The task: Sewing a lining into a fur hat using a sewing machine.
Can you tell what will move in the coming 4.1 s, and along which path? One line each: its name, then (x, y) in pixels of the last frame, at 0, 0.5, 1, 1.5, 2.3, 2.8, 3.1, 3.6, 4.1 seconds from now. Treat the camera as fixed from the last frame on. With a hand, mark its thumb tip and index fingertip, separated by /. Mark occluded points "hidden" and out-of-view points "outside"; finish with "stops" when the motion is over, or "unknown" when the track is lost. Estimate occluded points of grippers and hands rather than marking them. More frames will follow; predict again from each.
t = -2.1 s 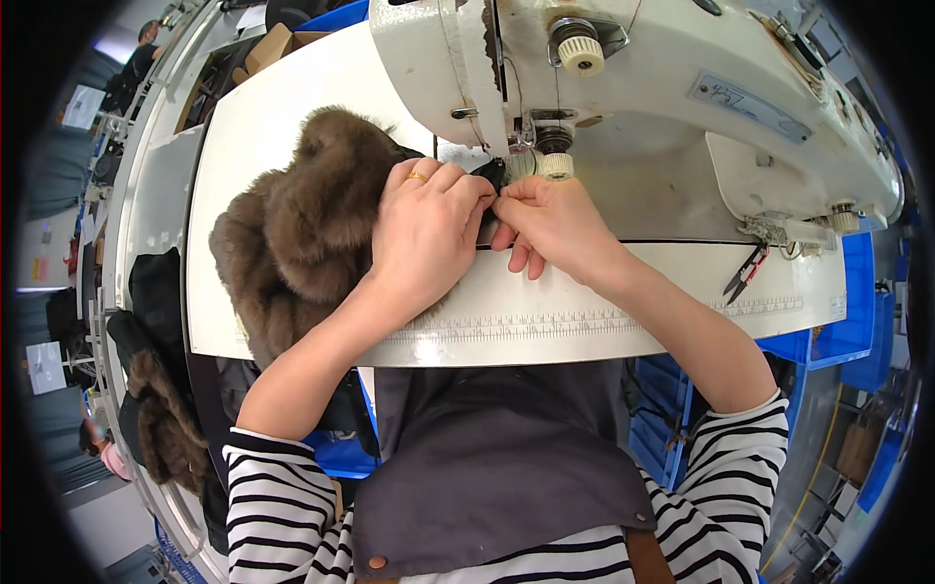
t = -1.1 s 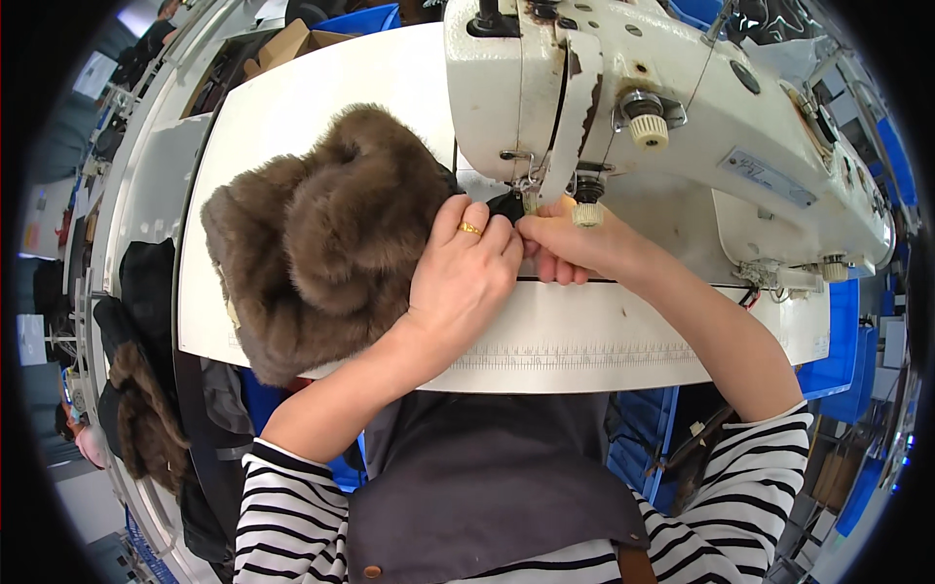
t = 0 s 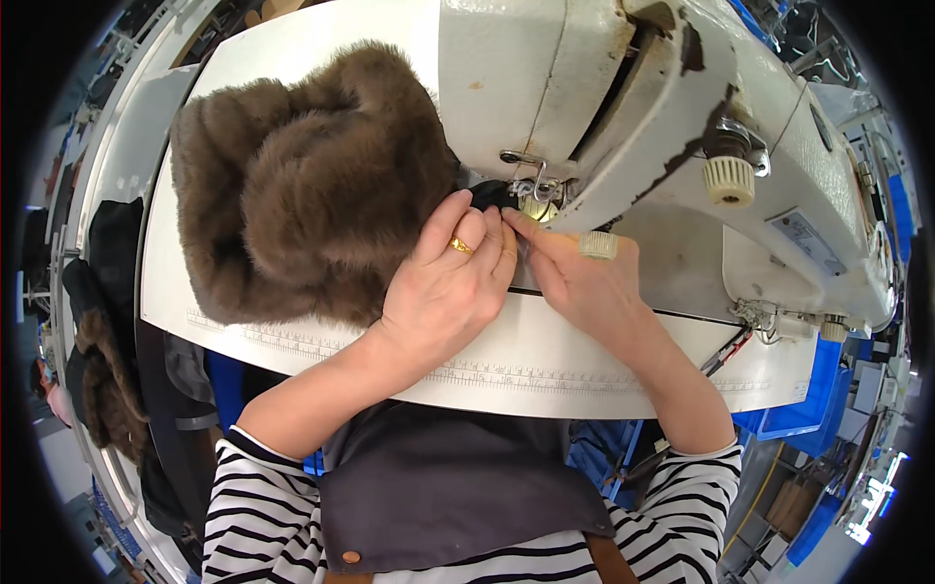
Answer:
brown fur hat with black lining: (314, 190) (317, 182) (349, 243) (308, 199) (305, 218) (306, 209) (304, 201) (307, 195) (296, 208)
left hand: (489, 264)/(500, 220) (489, 250)/(496, 212) (428, 133)/(435, 122) (465, 230)/(469, 212) (460, 225)/(479, 211) (467, 231)/(477, 225) (475, 223)/(493, 212) (482, 213)/(490, 203) (461, 225)/(471, 198)
right hand: (540, 247)/(514, 214) (540, 241)/(514, 211) (528, 245)/(514, 223) (529, 249)/(523, 238) (518, 267)/(508, 248) (520, 270)/(518, 258) (528, 267)/(527, 260) (533, 239)/(520, 222) (457, 351)/(449, 320)

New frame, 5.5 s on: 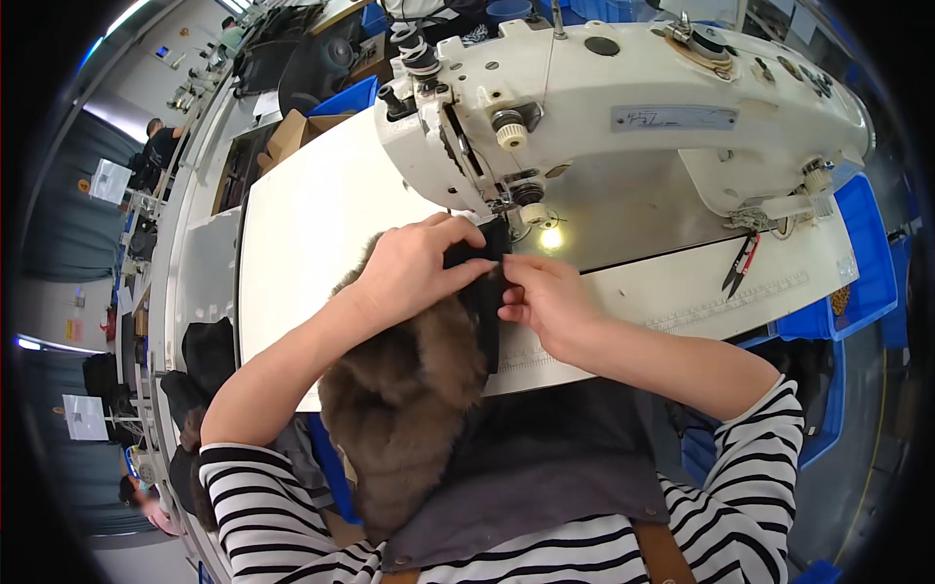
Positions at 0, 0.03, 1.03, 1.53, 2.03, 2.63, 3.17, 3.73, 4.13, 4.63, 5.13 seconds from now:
brown fur hat with black lining: (409, 365) (409, 365) (398, 356) (410, 364) (404, 350) (405, 352) (405, 347) (405, 353) (405, 357) (402, 353) (397, 351)
left hand: (488, 277)/(466, 244) (494, 282)/(467, 248) (462, 253)/(478, 226) (489, 265)/(482, 248) (466, 253)/(467, 243) (476, 253)/(485, 234) (489, 254)/(491, 237) (491, 254)/(494, 238) (495, 256)/(497, 238) (486, 254)/(492, 242) (484, 261)/(487, 255)
right hand: (502, 259)/(492, 264) (505, 262)/(495, 265) (494, 249)/(488, 263) (504, 243)/(509, 268) (505, 240)/(496, 251) (501, 240)/(502, 250) (515, 243)/(515, 259) (511, 238)/(515, 252) (519, 238)/(518, 252) (520, 244)/(523, 258) (530, 246)/(533, 244)

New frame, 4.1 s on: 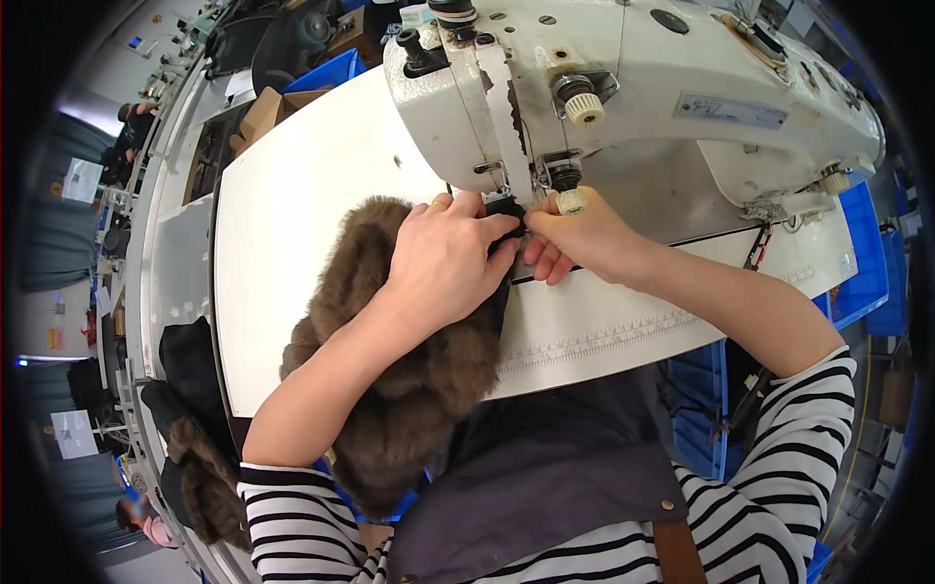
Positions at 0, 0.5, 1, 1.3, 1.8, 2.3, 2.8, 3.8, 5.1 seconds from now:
brown fur hat with black lining: (406, 358) (402, 354) (396, 350) (399, 349) (399, 344) (401, 346) (394, 337) (399, 355) (403, 337)
left hand: (504, 242)/(505, 221) (494, 240)/(500, 226) (491, 247)/(493, 241) (494, 243)/(494, 233) (485, 227)/(478, 213) (501, 247)/(498, 225) (485, 231)/(477, 220) (493, 241)/(503, 225) (437, 144)/(441, 138)
right hand: (530, 222)/(528, 237) (532, 228)/(534, 243) (539, 230)/(542, 227) (545, 255)/(525, 232) (552, 260)/(522, 230) (546, 261)/(531, 232) (535, 240)/(537, 235) (552, 248)/(552, 243) (549, 256)/(513, 225)

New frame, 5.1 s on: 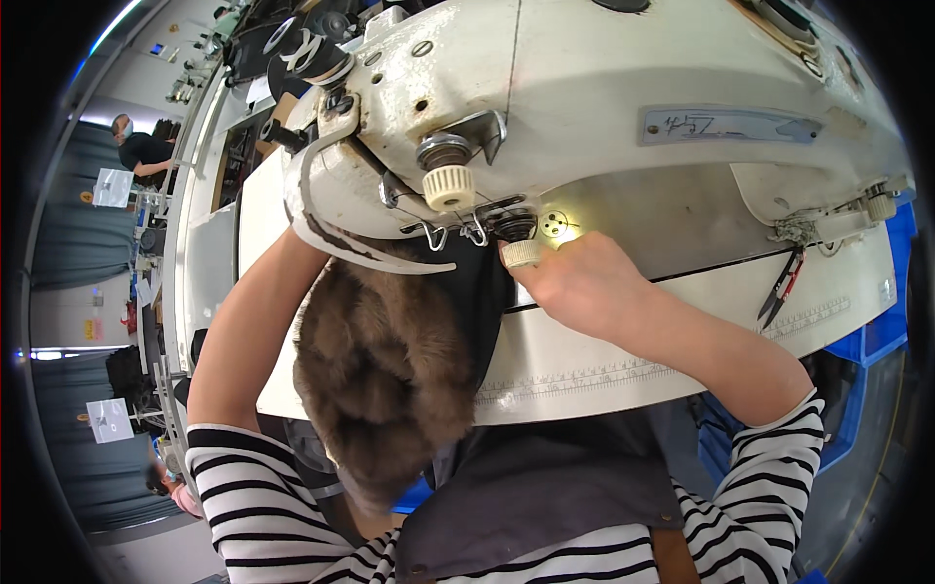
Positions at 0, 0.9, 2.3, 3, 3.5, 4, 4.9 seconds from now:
brown fur hat with black lining: (392, 362) (407, 379) (397, 358) (397, 362) (395, 368) (395, 361) (387, 355)
left hand: (422, 165)/(428, 156) (451, 240)/(447, 221) (484, 256)/(486, 236) (479, 253)/(477, 242) (466, 240)/(460, 227) (470, 246)/(459, 231) (490, 271)/(476, 243)

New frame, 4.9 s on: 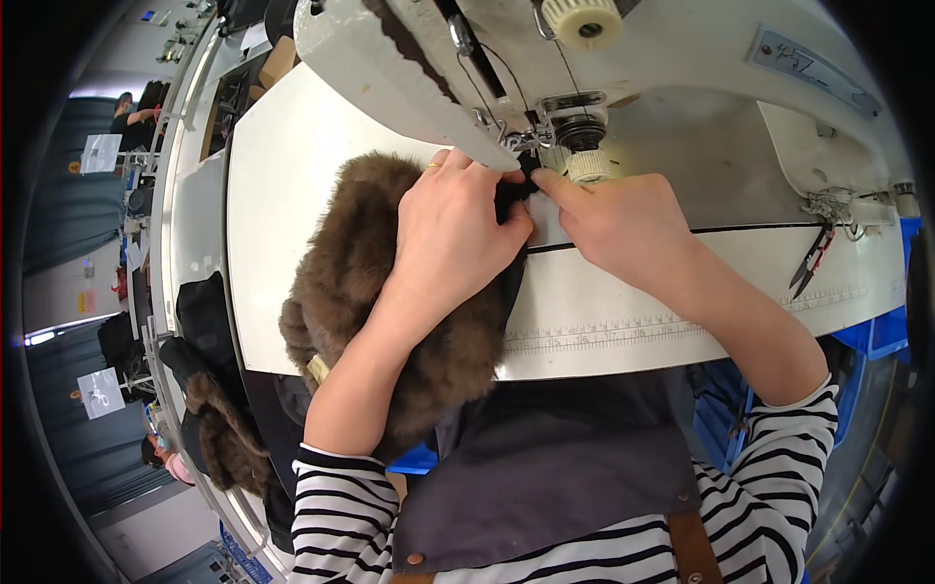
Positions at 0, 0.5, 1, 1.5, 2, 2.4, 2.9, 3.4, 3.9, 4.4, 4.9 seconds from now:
brown fur hat with black lining: (392, 299) (400, 292) (393, 292) (393, 290) (367, 282) (372, 276) (384, 281) (369, 284) (375, 282) (368, 283) (366, 295)
left hand: (515, 206)/(501, 174) (508, 186)/(504, 133) (511, 179)/(515, 141) (512, 174)/(524, 146) (517, 186)/(503, 161) (524, 205)/(528, 181) (522, 201)/(522, 180) (480, 176)/(471, 165) (519, 190)/(513, 182) (503, 211)/(519, 193) (499, 212)/(515, 190)
right hand: (571, 206)/(549, 174) (541, 190)/(534, 195) (529, 195)/(527, 195) (536, 180)/(521, 203) (556, 187)/(568, 202) (556, 172)/(563, 192) (581, 206)/(551, 182) (594, 235)/(548, 189) (581, 230)/(560, 198) (578, 234)/(555, 198) (584, 235)/(578, 221)

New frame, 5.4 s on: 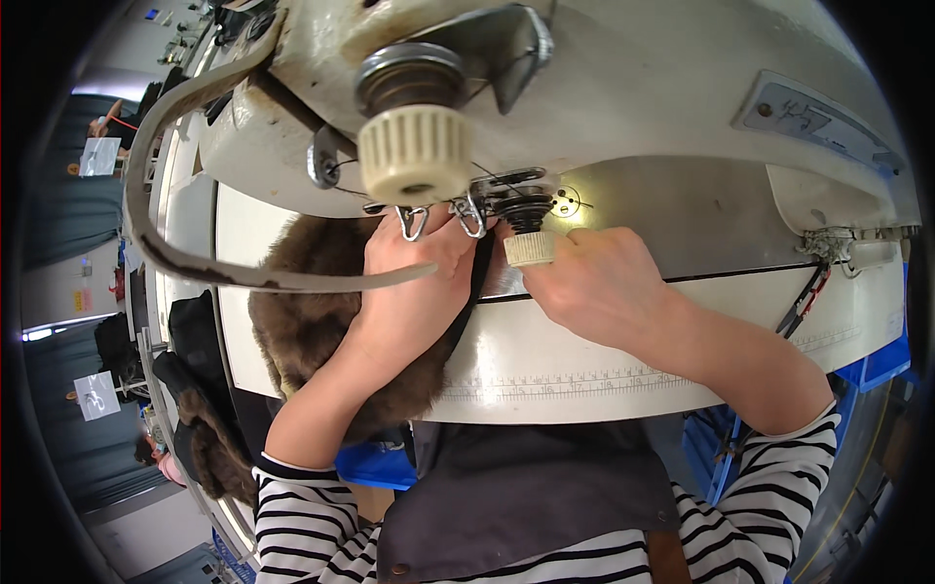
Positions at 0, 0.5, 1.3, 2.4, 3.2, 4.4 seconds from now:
brown fur hat with black lining: (343, 321) (346, 314) (341, 296) (727, 576) hidden hidden
brown fur hat with black lining: (191, 404) (191, 404) (191, 404) (191, 404) (191, 404) (197, 386)
left hand: (459, 243)/(476, 227) (454, 235)/(487, 208) (475, 232)/(493, 214) outside unknown
right hand: (546, 273)/(520, 230) (543, 274)/(549, 272) (543, 255)/(529, 232) (811, 552)/(850, 520) (700, 418)/(713, 389) (598, 430)/(592, 393)

